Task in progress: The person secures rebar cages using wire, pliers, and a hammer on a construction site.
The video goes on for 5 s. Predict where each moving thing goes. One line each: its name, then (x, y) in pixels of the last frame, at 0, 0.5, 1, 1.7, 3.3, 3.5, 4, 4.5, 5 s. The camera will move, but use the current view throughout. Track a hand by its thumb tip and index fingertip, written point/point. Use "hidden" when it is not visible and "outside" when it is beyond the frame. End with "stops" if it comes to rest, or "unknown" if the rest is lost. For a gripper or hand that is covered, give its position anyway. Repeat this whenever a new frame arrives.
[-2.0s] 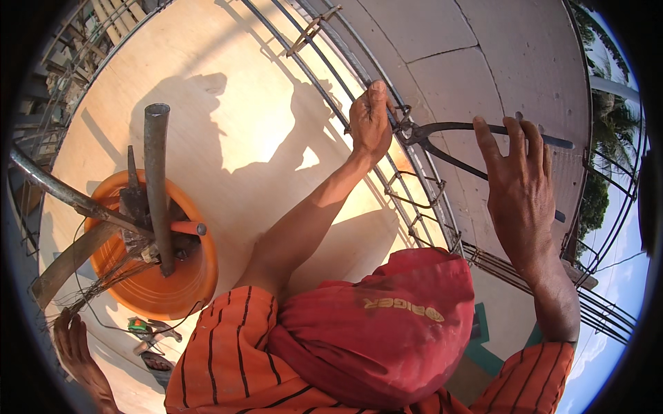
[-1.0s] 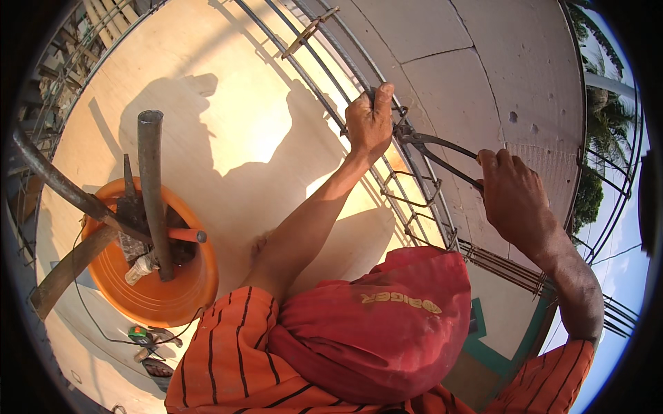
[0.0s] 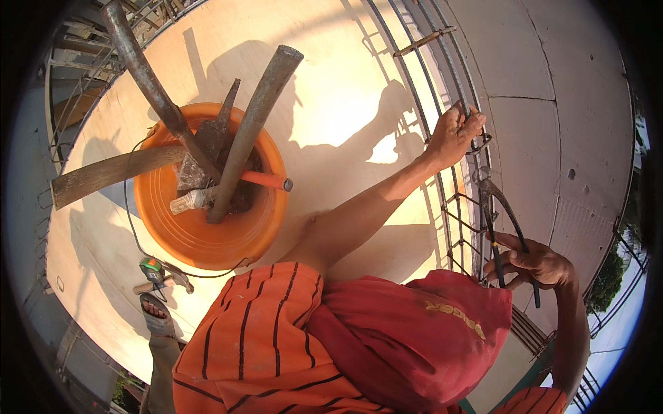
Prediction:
black tie-wire pliers: (502, 228) (416, 258) stops
long rebar cage: (461, 155) (466, 190) (459, 204) (470, 211) (445, 218) (437, 223) (427, 220) (449, 296) (391, 259)
left hand: (482, 115)/(477, 122) (483, 107)/(476, 109) (453, 92)/(451, 95) (446, 84)/(448, 89) (456, 182)/(467, 158) (450, 178)/(458, 153) (429, 171)/(439, 147) (401, 130)/(405, 105) (400, 121)/(398, 102)
right hand: (510, 249)/(492, 241) (422, 283)/(426, 264) (392, 275)/(404, 264) (417, 306)/(440, 298) (451, 322)/(461, 305) (447, 320)/(458, 304) (432, 319)/(447, 305) (431, 327)/(455, 316) (390, 319)/(398, 315)

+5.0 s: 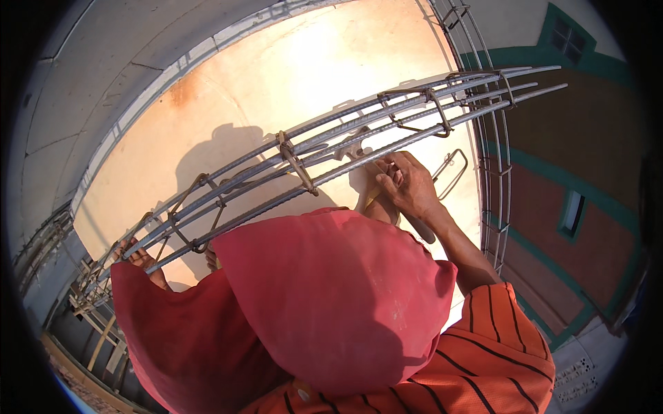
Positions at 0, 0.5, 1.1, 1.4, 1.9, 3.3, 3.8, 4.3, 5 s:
long rebar cage: (285, 166) (204, 191) (111, 264) stops
rusty rebar bender with flat shank and pipe handle: (158, 349) (158, 349) (158, 349) (158, 349) (158, 349) (156, 413) outside outside hidden
gray-green pipe rebar bender: (162, 329) (162, 329) (162, 329) (162, 329) (162, 329) outside hidden hidden hidden
left hand: (120, 259)/(116, 247) (135, 270)/(139, 250) outside (182, 392)/(185, 393) (194, 367)/(192, 359) (144, 402)/(152, 406) outside outside unknown
right hand: (380, 181)/(382, 162) (369, 181)/(368, 162) (389, 154)/(385, 141) (426, 162)/(420, 150) (259, 263)/(255, 250) outside unknown

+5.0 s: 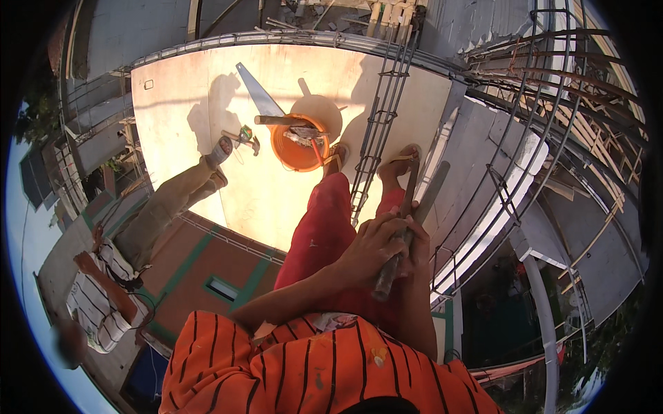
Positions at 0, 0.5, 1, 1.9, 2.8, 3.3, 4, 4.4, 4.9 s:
long rebar cage: (381, 119) (381, 119) (381, 119) (381, 119) (366, 116) (364, 117) (379, 82) (376, 83) (373, 79)
rusty rebar bender with flat shank and pipe handle: (399, 233) (409, 216) (383, 188) (433, 128) (434, 110) (441, 81) (427, 35) (420, 40) (422, 43)
gray-green pipe rebar bender: (425, 205) (428, 186) (399, 147) (449, 94) (453, 79) (452, 57) (432, 19) (425, 26) (429, 29)
orange tool bucket: (300, 143) (300, 143) (283, 137) (267, 105) (301, 71) stops
left hand: (399, 264)/(405, 245) (295, 157)/(288, 153) (266, 154)/(265, 157) (294, 104)/(282, 97) (367, 115)/(374, 113) (359, 114)/(367, 116) (360, 104)/(362, 112) (367, 102)/(366, 106) (366, 93)/(382, 100)
right hand: (409, 217)/(410, 199) (412, 204)/(421, 187) (380, 175)/(395, 160) (432, 111)/(437, 104) (433, 96)/(444, 98) (438, 64)/(447, 63) (425, 22)/(427, 16) (419, 31)/(420, 27) (425, 35)/(426, 28)

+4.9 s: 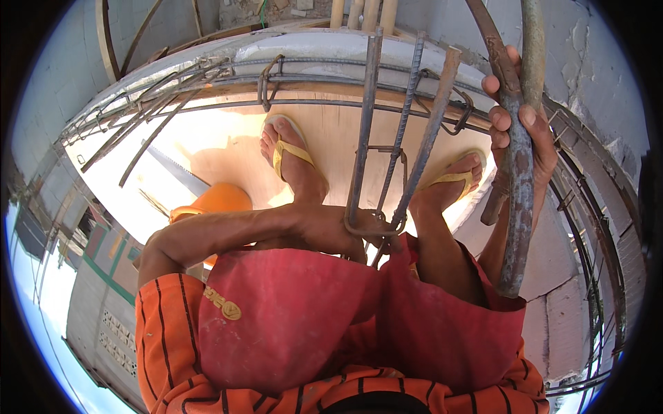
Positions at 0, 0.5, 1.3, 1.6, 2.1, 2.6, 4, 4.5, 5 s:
rusty rebar bender with flat shank and pipe handle: (517, 135) (519, 138) (530, 138) (569, 124) outside hidden (569, 233) (595, 222) (585, 220)
gray-green pipe rebar bender: (532, 78) (537, 80) (549, 75) (575, 72) (559, 78) (548, 87) hidden (100, 72) (166, 195)
left hand: (367, 268)/(397, 250) (364, 264)/(399, 244) (296, 2)/outside (517, 36)/(561, 27) unknown
right hand: (528, 110)/(508, 54) (531, 112)/(510, 56) (560, 135)/(510, 51) (612, 132)/(529, 50) (578, 80)/(538, 32) (553, 84)/outside unknown

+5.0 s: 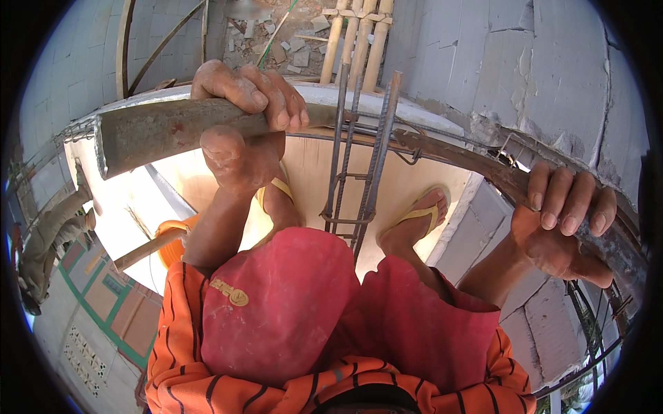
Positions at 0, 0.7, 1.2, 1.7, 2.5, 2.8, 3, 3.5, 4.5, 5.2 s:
rusty rebar bender with flat shank and pipe handle: (523, 188) (534, 179) (519, 161) (426, 7) (368, 61) (371, 78) (372, 70) (372, 67) (374, 76) (372, 64)
gray-green pipe rebar bender: (212, 122) (206, 124) (240, 47) (249, 43) (279, 20) (269, 18) (271, 18) (277, 10) (309, 70) (284, 67)
left hand: (206, 171)/(251, 101) (259, 142)/(273, 107) (270, 67)/(301, 72) (305, 62)/(324, 58) outside/(311, 29) (326, 4)/(303, 24) (319, 4)/(300, 25) outside/(307, 4) outside unknown
right hand: (595, 301)/(596, 235) (537, 197)/(514, 148) (533, 189)/(525, 106) unknown

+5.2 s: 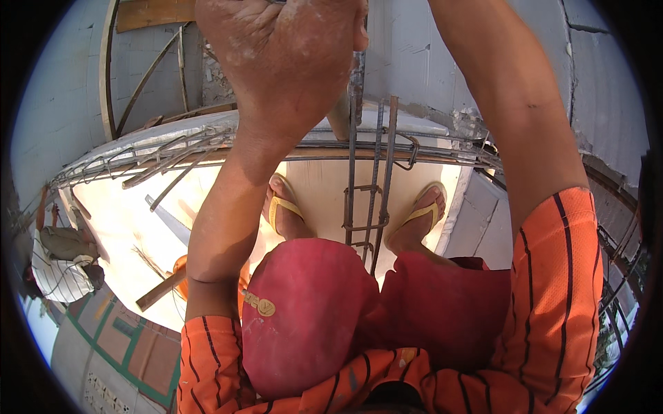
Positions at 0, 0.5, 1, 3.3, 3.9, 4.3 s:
rusty rebar bender with flat shank and pipe handle: (358, 83) (364, 78) hidden hidden hidden (460, 365)
gray-green pipe rebar bender: (340, 119) (341, 129) hidden (387, 85) hidden hidden

